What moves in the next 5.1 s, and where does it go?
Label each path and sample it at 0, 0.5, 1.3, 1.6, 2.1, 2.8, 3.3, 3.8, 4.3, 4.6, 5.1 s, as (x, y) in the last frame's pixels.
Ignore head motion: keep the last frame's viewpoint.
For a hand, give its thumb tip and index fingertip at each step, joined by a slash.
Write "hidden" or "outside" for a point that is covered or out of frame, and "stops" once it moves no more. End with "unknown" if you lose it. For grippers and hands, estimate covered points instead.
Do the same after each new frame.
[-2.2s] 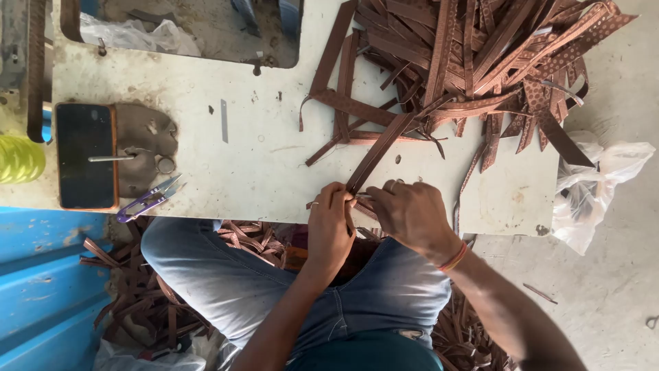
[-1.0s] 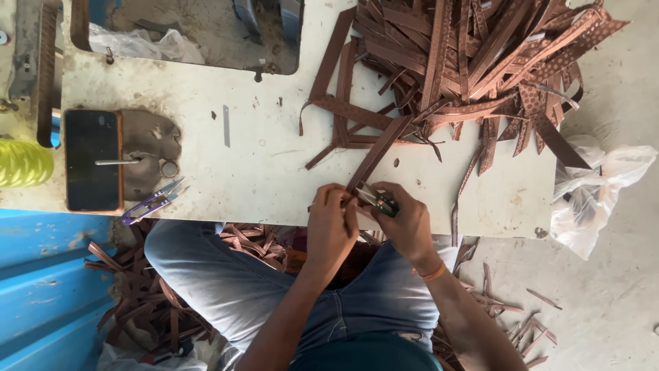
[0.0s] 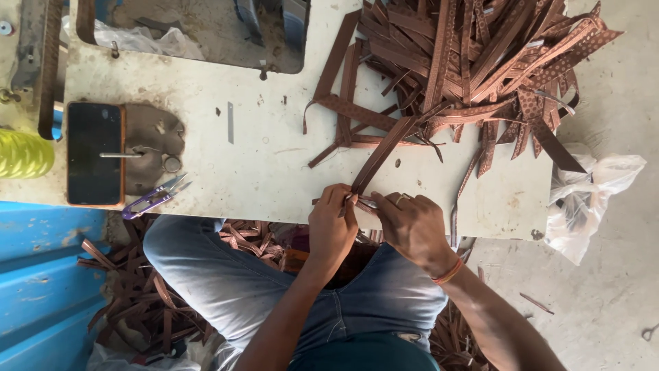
left hand: (353, 196)/(350, 194) (352, 196)/(348, 197) (349, 194)/(346, 193) (349, 195)/(346, 194) (349, 196)/(345, 194) (348, 196)/(343, 194) (345, 196)/(345, 194) (350, 201)/(350, 198) (342, 195)/(342, 191) stops

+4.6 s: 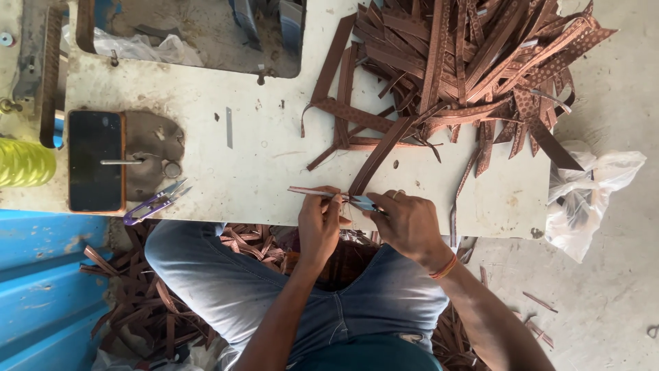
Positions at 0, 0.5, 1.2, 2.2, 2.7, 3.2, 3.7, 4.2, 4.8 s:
dark-handled thread snips: (367, 204) (367, 203) (365, 204) (361, 201) (373, 201) (346, 238) (286, 289) (382, 155) (380, 193)
brown V-shaped sandal strap: (369, 168) (369, 168) (369, 168) (367, 168) (367, 169) (335, 196) (257, 234) hidden hidden
brown V-shaped sandal strap: (341, 130) (341, 130) (341, 130) (341, 130) (341, 130) (341, 130) (341, 130) (359, 116) (347, 166)
left hand: (338, 196)/(338, 193) (335, 195)/(337, 192) (337, 197)/(336, 191) (340, 193)/(335, 193) (333, 191)/(330, 192) (306, 218)/(300, 216) (323, 280)/(324, 277) (331, 237)/(324, 226) (348, 200)/(337, 172)
right hand: (365, 213)/(368, 198) (366, 208)/(368, 197) (361, 210)/(364, 194) (362, 206)/(363, 194) (359, 209)/(373, 189) (351, 243)/(342, 226) (293, 293)/(262, 270) (379, 156)/(376, 136) (390, 198)/(379, 180)

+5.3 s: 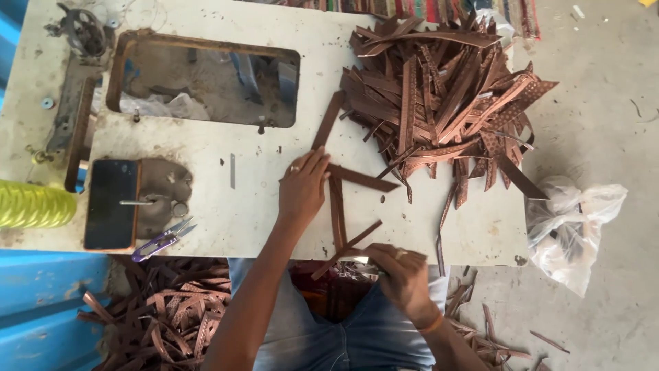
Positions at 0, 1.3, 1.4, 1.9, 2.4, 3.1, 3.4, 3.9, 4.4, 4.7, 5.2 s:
dark-handled thread snips: (367, 262) (377, 249) (378, 246) (359, 231) (378, 233) (364, 238) (372, 239) (364, 239) (358, 237) stops
brown V-shaped sandal strap: (340, 235) (337, 221) (339, 213) (339, 199) (339, 203) (347, 201) stops
brown V-shaped sandal strap: (332, 168) (319, 160) stops
left hand: (327, 173)/(326, 155) (336, 227)/(328, 208) (340, 233)/(334, 217) (342, 239)/(341, 227) (338, 236)/(338, 229) (341, 230)/(339, 226) (340, 228)/(336, 227) (341, 234)/(340, 232) stops
right hand: (381, 259)/(368, 252) (367, 250)/(365, 237) (368, 245)/(368, 231) (363, 235)/(356, 215) (366, 231)/(369, 217) (367, 241)/(365, 228) (362, 237)/(370, 232) (364, 242)/(364, 227) (363, 242)/(360, 232) stops

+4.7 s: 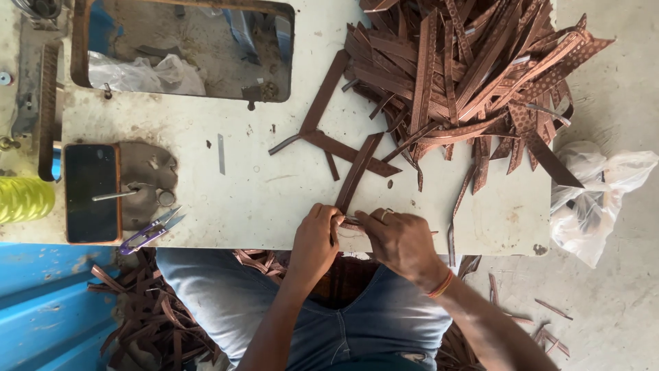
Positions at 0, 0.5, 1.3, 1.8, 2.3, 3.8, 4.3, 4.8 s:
dark-handled thread snips: (353, 221) (355, 222) (352, 219) (345, 217) (347, 220) (343, 226) (338, 221) (368, 211)
brown V-shaped sandal strap: (350, 185) (349, 188) (347, 184) (346, 185) (342, 187) (334, 189) (334, 189) (344, 190)
left hand: (339, 217)/(336, 215) (338, 218)/(336, 215) (329, 218)/(329, 214) (329, 216)/(329, 216) (327, 212)/(329, 217) (322, 214)/(323, 213) (320, 217)/(322, 216) (316, 219)/(320, 217)
right hand: (363, 226)/(358, 217) (363, 228)/(358, 216) (357, 224)/(357, 214) (350, 218)/(349, 214) (352, 225)/(350, 216) (345, 236)/(345, 217) (352, 219)/(338, 214) (357, 216)/(366, 202)

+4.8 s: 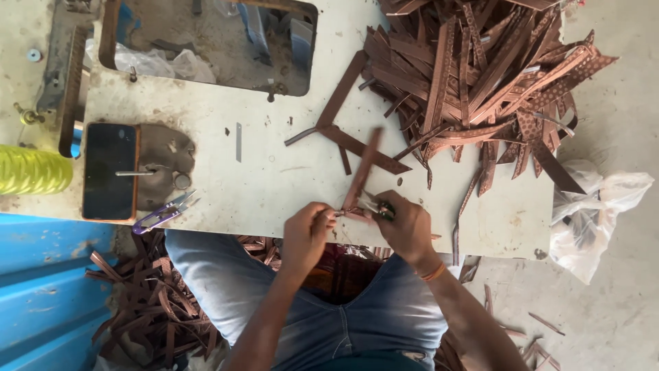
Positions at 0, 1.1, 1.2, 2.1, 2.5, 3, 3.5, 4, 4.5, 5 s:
dark-handled thread snips: (379, 207) (372, 220) (391, 214) (371, 190) (455, 240) (367, 205) (362, 218) (374, 220) (360, 212) (353, 210)
brown V-shaped sandal strap: (357, 185) (365, 187) (387, 186) hidden hidden hidden hidden hidden hidden hidden
brown V-shaped sandal strap: (331, 131) (331, 131) (331, 131) (333, 166) (344, 202) (328, 184) (349, 183) (356, 178) stops
left hand: (328, 212)/(332, 211) (307, 208)/(314, 210) (270, 214)/(280, 216) (340, 244)/(336, 239) (343, 196)/(338, 176) (330, 208)/(320, 192) (342, 215)/(339, 202) (341, 205)/(340, 203) stops
right hand: (368, 212)/(377, 199) (364, 220)/(369, 213) (384, 215)/(388, 206) (381, 193)/(373, 177) (439, 210)/(442, 198) (362, 207)/(361, 192) (355, 222)/(348, 207) (363, 222)/(373, 201) (367, 217)/(362, 204) (357, 212)/(358, 206)

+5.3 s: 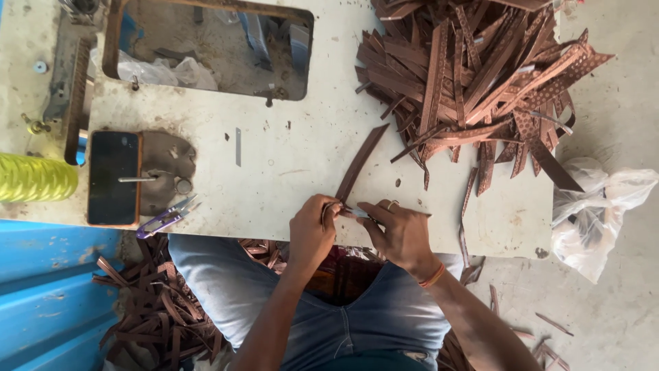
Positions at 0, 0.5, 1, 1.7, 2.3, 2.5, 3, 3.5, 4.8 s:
dark-handled thread snips: (358, 212) (350, 209) (352, 209) (350, 207) (352, 211) (353, 209) (370, 211) (375, 209) (348, 210)
left hand: (332, 204)/(335, 203) (331, 206)/(334, 203) (337, 208)/(335, 206) (333, 212)/(334, 207) (333, 208)/(333, 204) (333, 207)/(333, 204) (336, 207)/(332, 205) (336, 204)/(332, 206) (328, 218)/(321, 217)
right hand: (361, 218)/(362, 208) (361, 211)/(355, 206) (355, 213)/(355, 202) (354, 211)/(353, 204) (354, 215)/(354, 205) (357, 212)/(358, 206) (361, 216)/(368, 197) (371, 210)/(376, 198) (351, 216)/(353, 206)

